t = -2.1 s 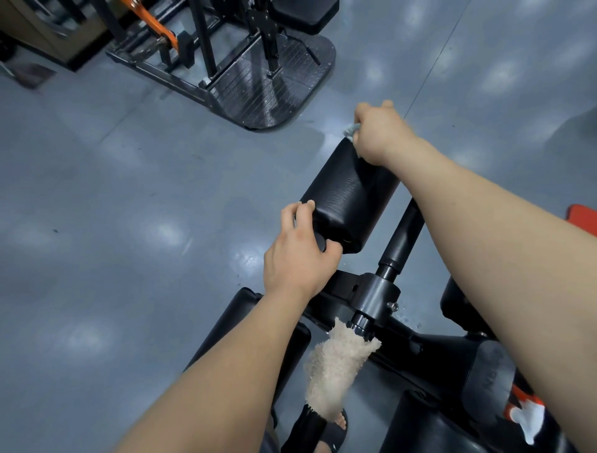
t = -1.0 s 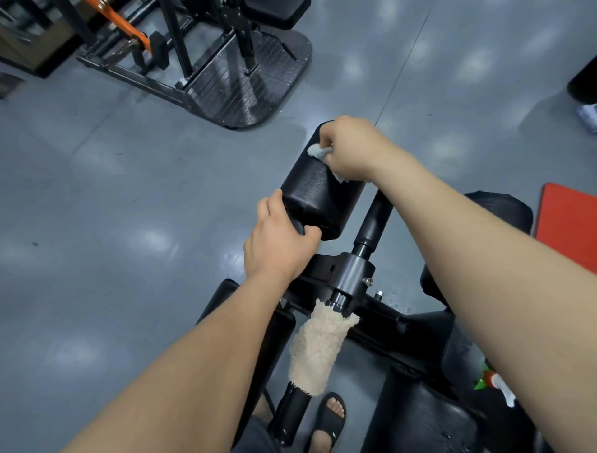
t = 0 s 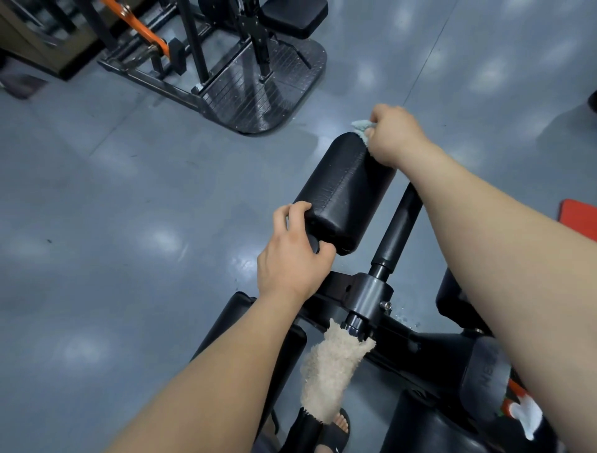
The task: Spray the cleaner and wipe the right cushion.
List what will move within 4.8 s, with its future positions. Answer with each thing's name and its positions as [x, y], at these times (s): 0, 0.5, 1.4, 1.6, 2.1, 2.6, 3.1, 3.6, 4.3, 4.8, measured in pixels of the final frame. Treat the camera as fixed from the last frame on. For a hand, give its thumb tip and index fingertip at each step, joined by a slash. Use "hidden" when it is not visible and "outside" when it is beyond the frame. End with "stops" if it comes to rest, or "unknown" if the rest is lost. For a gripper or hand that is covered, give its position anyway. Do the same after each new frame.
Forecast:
light blue cloth: [362, 130] [360, 145] [351, 129] [340, 151] [313, 218] [327, 138] [311, 183] [346, 143] [343, 219] [338, 215]
left hand: [324, 242]/[308, 207] [324, 238]/[296, 201] [321, 239]/[303, 205] [322, 241]/[304, 206] [325, 237]/[290, 200] [326, 239]/[299, 200] [325, 238]/[293, 200] [325, 239]/[294, 202] [325, 241]/[288, 201] [332, 247]/[331, 213]
right hand: [371, 128]/[373, 125] [366, 140]/[363, 137] [364, 130]/[359, 125] [353, 150]/[346, 146] [327, 214]/[316, 210] [337, 141]/[335, 133] [324, 181]/[319, 177] [353, 137]/[354, 126] [353, 200]/[360, 203] [346, 191]/[354, 197]

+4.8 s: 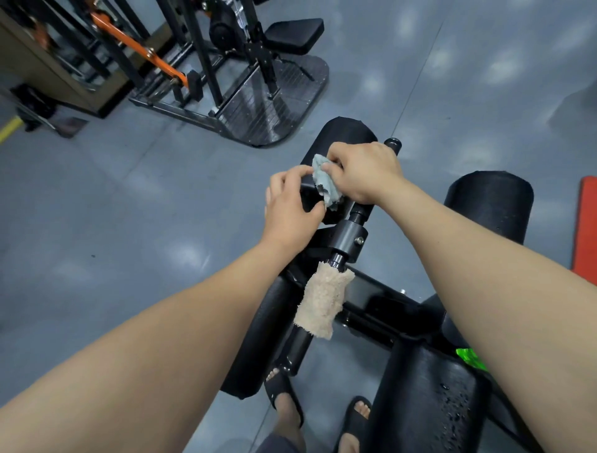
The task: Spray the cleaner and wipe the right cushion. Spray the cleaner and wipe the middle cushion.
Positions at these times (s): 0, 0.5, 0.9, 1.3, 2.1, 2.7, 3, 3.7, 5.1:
light blue cloth: [325, 181] [287, 175] [285, 171] [307, 182] [364, 174] [375, 192] stops
green spray bottle: [471, 359] [471, 359] [471, 359] [471, 359] [471, 359] [471, 359] [471, 359] [471, 359] [552, 421]
left hand: [319, 203]/[316, 177] [266, 154]/[260, 169] [262, 157]/[261, 158] [270, 162]/[292, 178] [339, 184]/[334, 187] [329, 179]/[333, 168] [330, 225]/[333, 220] [304, 393]/[305, 384] outside
right hand: [327, 157]/[336, 164] [329, 147]/[344, 170] [318, 147]/[318, 165] [311, 164]/[316, 171] [402, 136]/[383, 141] [422, 213]/[415, 199] [422, 247]/[410, 245] [484, 386]/[485, 401] outside

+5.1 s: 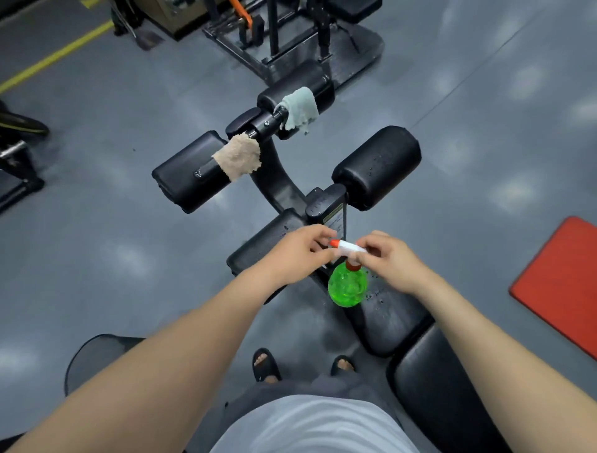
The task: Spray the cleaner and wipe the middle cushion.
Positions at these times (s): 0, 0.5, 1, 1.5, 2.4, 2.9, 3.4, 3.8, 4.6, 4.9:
green spray bottle: [348, 277] [337, 267] [342, 282] [350, 302] [326, 349] [327, 346] [345, 328] [336, 331] [315, 358] [335, 333]
left hand: [339, 251]/[337, 239] [312, 227]/[318, 226] [248, 253]/[252, 250] [244, 259]/[239, 248] [231, 260]/[233, 254] [232, 260]/[236, 250] [242, 262]/[245, 251] [232, 256]/[237, 245] [234, 257]/[238, 248] [240, 261]/[240, 249]
right hand: [353, 259]/[354, 261] [327, 261]/[321, 248] [319, 256]/[322, 224] [311, 267]/[308, 255] [261, 300]/[257, 294] [258, 297]/[256, 291] [296, 282]/[297, 272] [297, 280]/[300, 274] [267, 306]/[265, 305] [296, 280]/[292, 279]

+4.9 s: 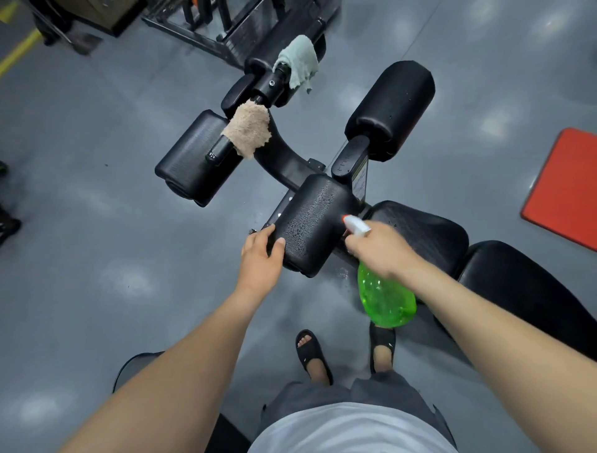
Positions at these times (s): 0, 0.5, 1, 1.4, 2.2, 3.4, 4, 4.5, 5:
green spray bottle: [384, 290] [384, 291] [379, 301] [385, 280] [382, 295] [371, 311] [418, 268] [391, 217] [389, 218]
left hand: [279, 240]/[273, 228] [285, 238]/[275, 226] [290, 238]/[276, 223] [290, 235]/[278, 222] [276, 227]/[272, 221] [288, 228]/[279, 229] [314, 222]/[288, 212] [302, 217]/[294, 203] [301, 205]/[289, 198]
right hand: [351, 241]/[345, 241] [351, 243]/[350, 241] [341, 253]/[346, 254] [355, 231]/[352, 230] [348, 242]/[341, 237] [331, 267]/[335, 266] [399, 233]/[411, 238] [401, 212]/[404, 212] [401, 190]/[405, 182]

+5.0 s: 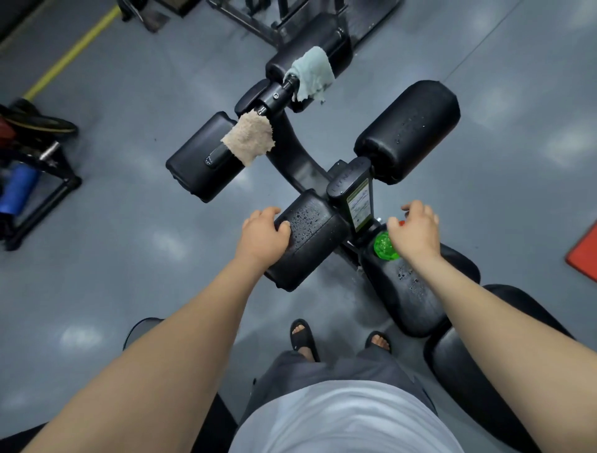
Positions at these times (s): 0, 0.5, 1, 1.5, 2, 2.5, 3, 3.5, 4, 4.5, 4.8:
beige cloth: [249, 136] [251, 132] [248, 131] [278, 187] [348, 235] [337, 226] [302, 257] [290, 259] [298, 242] [299, 238] [323, 211]
left hand: [284, 220]/[277, 210] [231, 141]/[229, 139] [217, 130]/[218, 134] [234, 170]/[236, 172] [255, 229]/[261, 228] [260, 249]/[259, 235] [261, 246]/[263, 237] stops
right hand: [395, 220]/[403, 211] [314, 179]/[312, 175] [272, 168]/[273, 155] [261, 184]/[265, 191] [331, 213]/[327, 231] [326, 227]/[324, 219] [291, 252]/[293, 247] [280, 257]/[288, 250] [295, 243]/[304, 240] [290, 244]/[304, 228] [314, 219]/[326, 204]

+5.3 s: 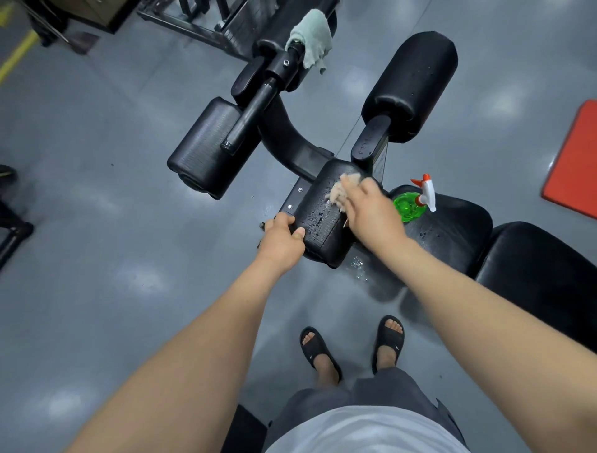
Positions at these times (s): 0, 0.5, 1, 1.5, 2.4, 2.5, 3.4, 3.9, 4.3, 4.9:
beige cloth: [342, 190] [326, 211] [335, 198] [328, 211] [347, 196] [339, 200] [337, 218] [334, 213] [318, 245] [321, 219]
left hand: [299, 229]/[292, 222] [303, 231]/[294, 223] [307, 234]/[296, 225] [307, 235]/[296, 226] [310, 234]/[298, 226] [309, 234]/[298, 227] [294, 236]/[290, 220] [298, 239]/[294, 224] [302, 241]/[298, 226] [296, 244]/[298, 227]
right hand: [347, 202]/[346, 177] [328, 225]/[327, 204] [349, 210]/[339, 187] [344, 223]/[330, 200] [348, 190]/[355, 184] [339, 201]/[348, 195] [341, 223]/[337, 204] [338, 214]/[336, 198] [320, 248]/[315, 235] [333, 220]/[329, 208]

